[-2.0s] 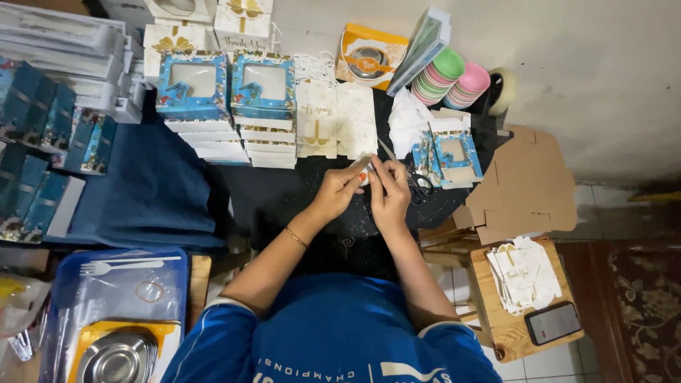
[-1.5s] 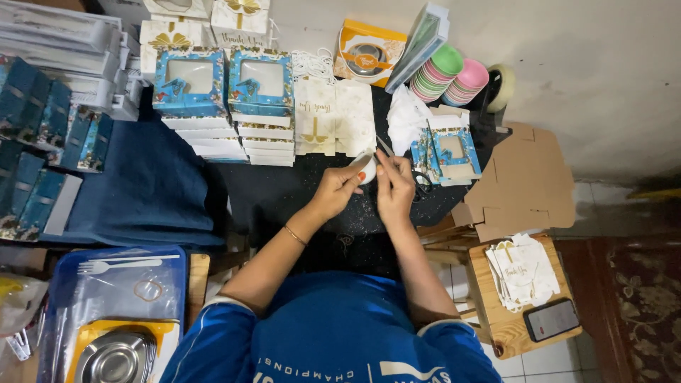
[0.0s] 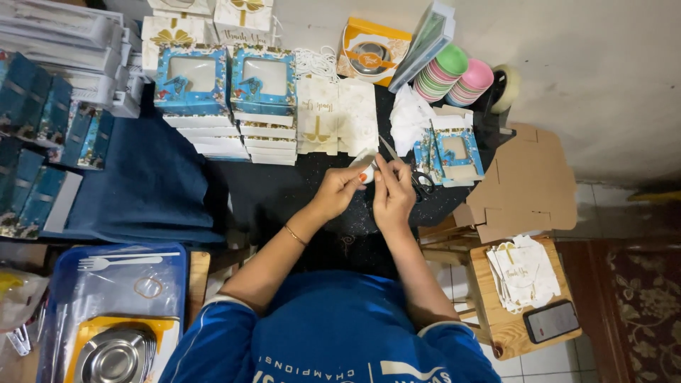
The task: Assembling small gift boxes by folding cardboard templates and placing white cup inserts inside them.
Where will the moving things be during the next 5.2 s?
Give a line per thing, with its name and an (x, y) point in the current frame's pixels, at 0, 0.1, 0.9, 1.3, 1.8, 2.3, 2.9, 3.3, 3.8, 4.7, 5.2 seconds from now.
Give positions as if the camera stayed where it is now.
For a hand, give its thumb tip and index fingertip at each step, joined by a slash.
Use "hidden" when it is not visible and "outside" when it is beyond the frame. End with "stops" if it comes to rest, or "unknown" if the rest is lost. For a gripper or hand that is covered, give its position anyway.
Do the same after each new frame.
small metal blade: (375, 164) (375, 163) (379, 162) (380, 159) (372, 166) (381, 161) (374, 172) (385, 164) (385, 170) (393, 173) (380, 169)
left hand: (365, 174)/(376, 163) (365, 174)/(376, 163) (366, 176)/(378, 168) (367, 179)/(377, 173) (366, 178)/(375, 172) (366, 180)/(377, 173) (369, 179)/(380, 172) (373, 178)/(385, 171) (372, 183)/(382, 179) (372, 188)/(382, 185) (377, 189)/(380, 179)
right hand: (380, 172)/(379, 155) (380, 171)/(378, 155) (386, 171)/(385, 155) (385, 168)/(381, 154) (375, 173)/(375, 157) (388, 168)/(386, 154) (381, 175)/(381, 160) (389, 170)/(389, 158) (384, 176)/(387, 166) (395, 180)/(396, 169) (387, 176)/(384, 159)

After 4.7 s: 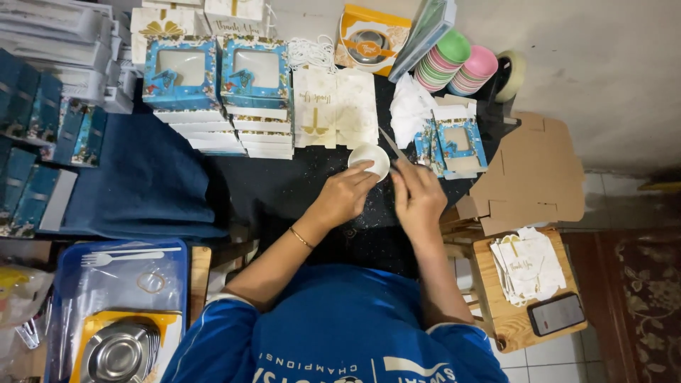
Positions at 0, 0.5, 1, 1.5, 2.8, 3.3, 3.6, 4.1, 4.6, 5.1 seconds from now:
small white cup: (368, 163) (366, 168) (364, 166) (364, 165) (370, 168) (384, 150) (375, 142) (379, 145) (393, 183) (386, 194)
small metal blade: (393, 167) (378, 164) (373, 166) (378, 159) (385, 152) (302, 256) (294, 278) (293, 313) (428, 194) (397, 197)
left hand: (371, 183)/(381, 180) (376, 184)/(379, 174) (364, 176)/(371, 168) (363, 174)/(371, 166) (365, 178)/(373, 172) (382, 156)/(386, 150) (371, 146)/(376, 138) (368, 151)/(376, 141) (379, 189)/(384, 183) (390, 207)/(392, 200)
right hand: (394, 174)/(395, 163) (386, 170)/(382, 153) (378, 172)/(379, 156) (382, 167)/(382, 153) (390, 160)/(387, 148) (314, 242)/(300, 229) (303, 266)/(292, 254) (299, 293)/(284, 279) (445, 209)/(444, 181) (401, 209)/(403, 185)

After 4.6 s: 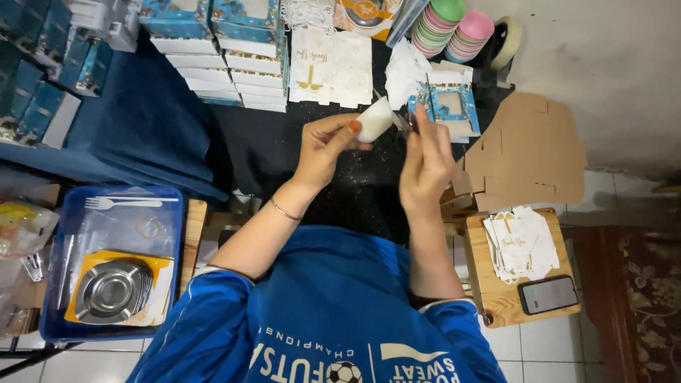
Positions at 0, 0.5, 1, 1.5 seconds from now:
small white cup: (373, 120) (365, 129) (359, 132) (356, 132)
small metal blade: (402, 123) (374, 130) (369, 122) (363, 133)
left hand: (359, 124)/(365, 121) (368, 143)/(371, 136) (361, 142)/(365, 136) (358, 142)/(364, 138)
right hand: (418, 140)/(417, 109) (378, 142)/(381, 117) (378, 129)/(372, 112) (378, 134)/(372, 117)

